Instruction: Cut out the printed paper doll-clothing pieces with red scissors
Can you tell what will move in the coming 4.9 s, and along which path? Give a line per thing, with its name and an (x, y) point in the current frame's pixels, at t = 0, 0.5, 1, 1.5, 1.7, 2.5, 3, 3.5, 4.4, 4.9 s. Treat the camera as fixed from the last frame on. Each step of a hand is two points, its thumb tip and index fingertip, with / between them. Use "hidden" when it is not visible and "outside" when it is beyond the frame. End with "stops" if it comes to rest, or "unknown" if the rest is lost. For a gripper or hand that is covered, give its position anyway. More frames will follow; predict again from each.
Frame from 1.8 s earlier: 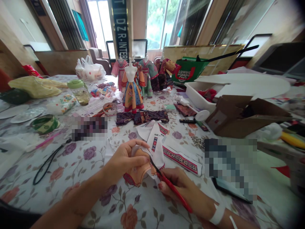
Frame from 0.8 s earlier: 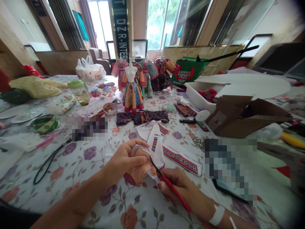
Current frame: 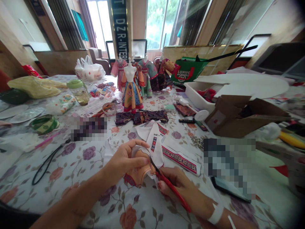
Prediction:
red-handled scissors: (169, 184) (168, 184) (170, 183) (168, 175) (153, 154) (169, 178) (167, 184) (167, 184) (168, 183) (165, 182)
orange printed doll-clothing piece: (141, 167) (140, 167) (139, 165) (144, 174) (136, 160) (138, 158) (139, 158) (142, 160) (147, 162) (144, 165)
left hand: (149, 160)/(148, 147) (149, 160)/(147, 147) (146, 155)/(145, 143) (150, 154)/(153, 162) (142, 142)/(144, 145) (143, 147)/(143, 142) (147, 152)/(149, 139) (149, 154)/(151, 141) (151, 159)/(151, 145) (149, 155)/(148, 144)
right hand: (155, 181)/(162, 191) (155, 181)/(163, 191) (159, 182)/(167, 194) (166, 165)/(159, 184) (172, 154)/(169, 152) (161, 164)/(159, 183) (156, 173)/(154, 189) (157, 172)/(155, 189) (156, 172)/(155, 186) (154, 172)/(156, 184)

